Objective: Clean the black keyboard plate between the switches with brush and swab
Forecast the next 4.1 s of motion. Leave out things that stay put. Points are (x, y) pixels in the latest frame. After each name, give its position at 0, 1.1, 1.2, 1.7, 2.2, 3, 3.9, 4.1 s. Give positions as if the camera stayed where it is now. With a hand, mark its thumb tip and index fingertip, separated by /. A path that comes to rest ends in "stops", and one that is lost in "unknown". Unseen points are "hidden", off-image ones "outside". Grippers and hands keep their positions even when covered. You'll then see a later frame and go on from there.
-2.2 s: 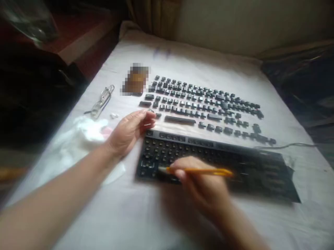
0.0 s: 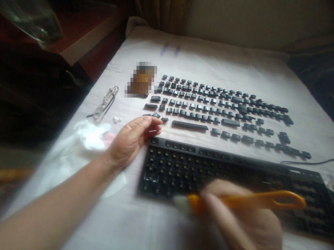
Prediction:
orange brush with white bristles: (240, 202) (234, 225) (249, 220) (304, 188) (289, 197) (287, 213) (294, 214) (332, 214)
right hand: (204, 192)/(201, 206) (196, 212)/(192, 222) (211, 206)/(207, 215) (252, 173)/(251, 168) (254, 181)/(249, 180) (255, 192)/(248, 202) (261, 196)/(257, 208) (279, 196)/(275, 208)

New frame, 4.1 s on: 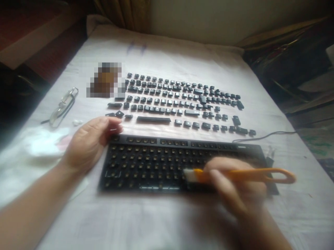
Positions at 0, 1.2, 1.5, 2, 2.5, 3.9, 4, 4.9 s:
orange brush with white bristles: (239, 176) (218, 177) (227, 175) (213, 170) (209, 172) (213, 184) (217, 181) (201, 188)
right hand: (211, 170)/(207, 180) (198, 169)/(196, 179) (202, 167)/(196, 167) (192, 163)/(185, 158) (190, 166)/(187, 159) (196, 180)/(189, 187) (197, 176)/(191, 182) (187, 185)/(179, 191)

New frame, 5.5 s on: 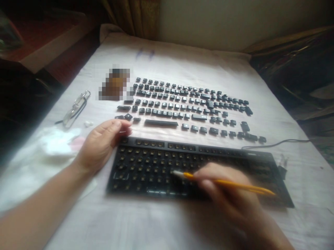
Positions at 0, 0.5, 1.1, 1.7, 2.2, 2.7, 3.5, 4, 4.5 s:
orange brush with white bristles: (223, 183) (210, 201) (229, 187) (204, 195) (243, 174) (218, 195) (203, 199) (205, 164) (196, 171)
black keyboard without keycaps: (198, 172) (198, 172) (198, 172) (198, 172) (199, 174) (208, 177) (206, 179) stops
left hand: (120, 123)/(127, 124) (121, 123)/(128, 125) (121, 123)/(128, 125) (120, 123)/(128, 125) (116, 124)/(128, 126) (117, 128)/(137, 131) (117, 127)/(138, 131) (99, 110)/(118, 117) (104, 114)/(121, 116)
right hand: (204, 180)/(196, 184) (189, 194)/(181, 193) (205, 178)/(197, 180) (185, 187)/(177, 184) (215, 168)/(211, 167) (196, 179)/(192, 179) (181, 183)/(173, 180) (191, 165)/(188, 167) (180, 170)/(175, 173)

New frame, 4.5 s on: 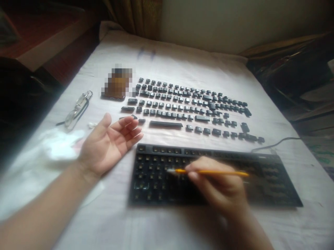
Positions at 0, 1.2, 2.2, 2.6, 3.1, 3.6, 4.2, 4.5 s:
orange brush with white bristles: (208, 172) (187, 194) (179, 196) (176, 197) (180, 197) (193, 209) (200, 204) (199, 204)
left hand: (110, 115)/(128, 118) (111, 114)/(127, 117) (112, 114)/(127, 117) (112, 114)/(127, 117) (111, 116)/(122, 119) (136, 121)/(141, 114) (143, 121)/(142, 119) (143, 121)/(143, 120)
right hand: (191, 171)/(188, 174) (174, 183)/(168, 191) unknown

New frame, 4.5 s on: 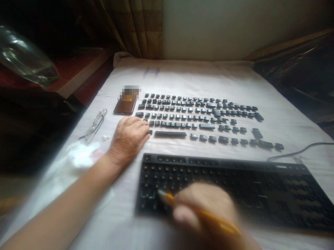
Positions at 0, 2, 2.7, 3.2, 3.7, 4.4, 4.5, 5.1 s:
orange brush with white bristles: (200, 213) hidden hidden (170, 187) (168, 230) (180, 211) (173, 212) (179, 212)
left hand: (149, 132)/(149, 131) (151, 137)/(155, 136) (154, 137)/(155, 136) (154, 138)/(155, 136) (153, 138)/(155, 136) (148, 134)/(151, 131) (146, 133)/(151, 130) (146, 131)/(151, 129)

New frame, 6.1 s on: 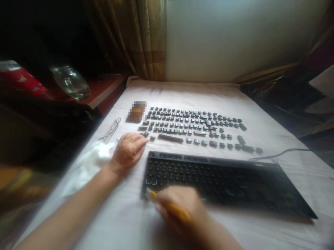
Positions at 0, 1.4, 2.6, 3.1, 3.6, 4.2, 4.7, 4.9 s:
orange brush with white bristles: (170, 206) (114, 187) stops
white wipe: (102, 153) (85, 166) (172, 208) (190, 234) (189, 230) (188, 238) outside (186, 246)
left hand: (143, 143)/(149, 141) (68, 155)/(70, 151) (163, 179)/(161, 170) (188, 217)/(191, 196) (190, 211)/(184, 197) (198, 228)/(186, 200) (198, 227)/(197, 217) (193, 214)/(191, 209)
right hand: (160, 205)/(158, 208) (127, 180)/(120, 172) (199, 199)/(195, 198) (202, 221)/(199, 204) (210, 214)/(200, 205) (199, 219)/(188, 206) (196, 215)/(188, 212) (192, 213)/(191, 201)

